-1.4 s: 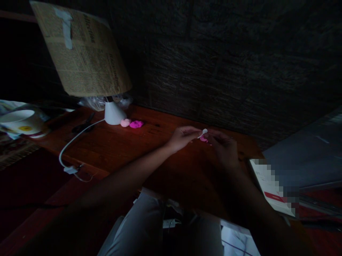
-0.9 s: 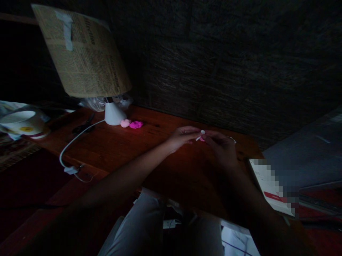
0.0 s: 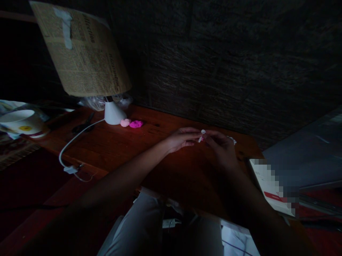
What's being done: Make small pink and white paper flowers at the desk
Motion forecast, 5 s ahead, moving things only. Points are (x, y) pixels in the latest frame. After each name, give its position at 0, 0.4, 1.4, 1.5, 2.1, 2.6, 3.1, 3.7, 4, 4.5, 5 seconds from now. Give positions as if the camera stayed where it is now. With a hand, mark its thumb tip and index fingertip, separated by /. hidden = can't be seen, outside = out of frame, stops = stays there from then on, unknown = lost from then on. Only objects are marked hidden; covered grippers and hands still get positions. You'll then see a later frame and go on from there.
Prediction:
small white paper flower bud with twisted stem: (202, 135) (201, 136) (201, 136) (201, 136) (203, 136) (203, 137) (204, 135) (198, 144) (195, 151) stops
crumpled white tissue paper sheet: hidden hidden hidden hidden hidden hidden hidden (181, 143) (183, 141) (192, 137) (194, 138)
left hand: (202, 135)/(201, 133) (202, 135)/(201, 133) (202, 135)/(202, 132) (202, 135)/(203, 132) (203, 136)/(203, 132) (204, 138)/(204, 132) (202, 137)/(203, 131) (187, 139)/(185, 135) (183, 145)/(185, 142) (198, 144)/(202, 138) (199, 139)/(199, 136)
right hand: (203, 137)/(203, 133) (203, 136)/(202, 133) (206, 135)/(204, 131) (207, 135)/(204, 130) (205, 136)/(204, 129) (205, 136)/(205, 129) (204, 138)/(204, 129) (196, 147)/(194, 141) (197, 153)/(190, 149) (198, 140)/(195, 143) (199, 140)/(196, 139)

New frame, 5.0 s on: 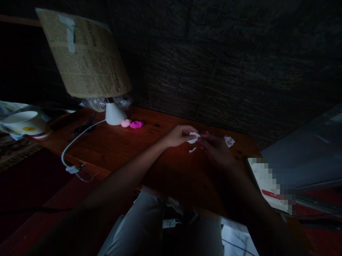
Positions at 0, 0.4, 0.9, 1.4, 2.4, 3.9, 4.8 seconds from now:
crumpled white tissue paper sheet: (193, 137) (194, 140) (196, 133) (194, 141) (190, 138) (185, 146) (185, 146)
tiny white paper petal scrap: hidden hidden hidden (203, 136) (215, 132) hidden hidden
left hand: (198, 139)/(198, 135) (199, 142)/(199, 139) (200, 131)/(198, 127) (202, 138)/(200, 133) (196, 134)/(196, 131) (201, 139)/(201, 138) (199, 138)/(201, 137)
right hand: (198, 139)/(195, 139) (199, 141)/(197, 140) (205, 134)/(204, 133) (200, 139)/(198, 139) (209, 133)/(208, 134) (200, 138)/(198, 139) (200, 138)/(199, 139)

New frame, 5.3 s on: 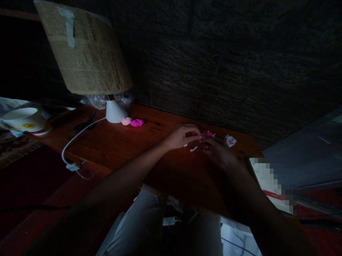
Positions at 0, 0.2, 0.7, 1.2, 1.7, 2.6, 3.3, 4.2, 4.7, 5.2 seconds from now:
left hand: (202, 139)/(201, 139) (204, 135)/(202, 136) (188, 139)/(190, 141) (189, 140)/(190, 142) (199, 138)/(202, 132) (202, 137)/(204, 134) (202, 140)/(206, 136) (202, 140)/(202, 139) (201, 139)/(207, 136) (202, 139)/(210, 134)

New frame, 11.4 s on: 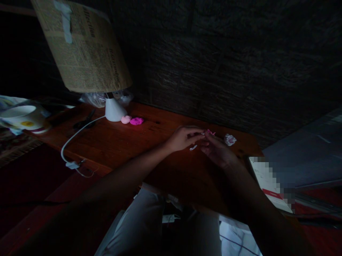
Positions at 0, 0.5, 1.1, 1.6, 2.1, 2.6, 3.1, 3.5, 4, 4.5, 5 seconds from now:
tiny white paper petal scrap: (203, 134) hidden hidden (203, 133) hidden hidden hidden (199, 129) stops
left hand: (204, 137)/(208, 133) (204, 138)/(208, 134) (205, 137)/(208, 133) (204, 137)/(207, 133) (204, 137)/(205, 135) (204, 136)/(206, 135) (204, 136)/(203, 137) (202, 130)/(199, 134) (201, 131)/(197, 135) (202, 129)/(200, 135) (203, 129)/(200, 134)

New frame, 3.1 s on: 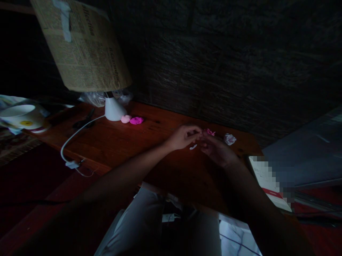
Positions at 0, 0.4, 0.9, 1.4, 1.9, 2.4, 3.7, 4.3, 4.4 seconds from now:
tiny white paper petal scrap: hidden (199, 129) (200, 130) (200, 129) (199, 128) hidden (201, 132) (202, 134) (202, 135)

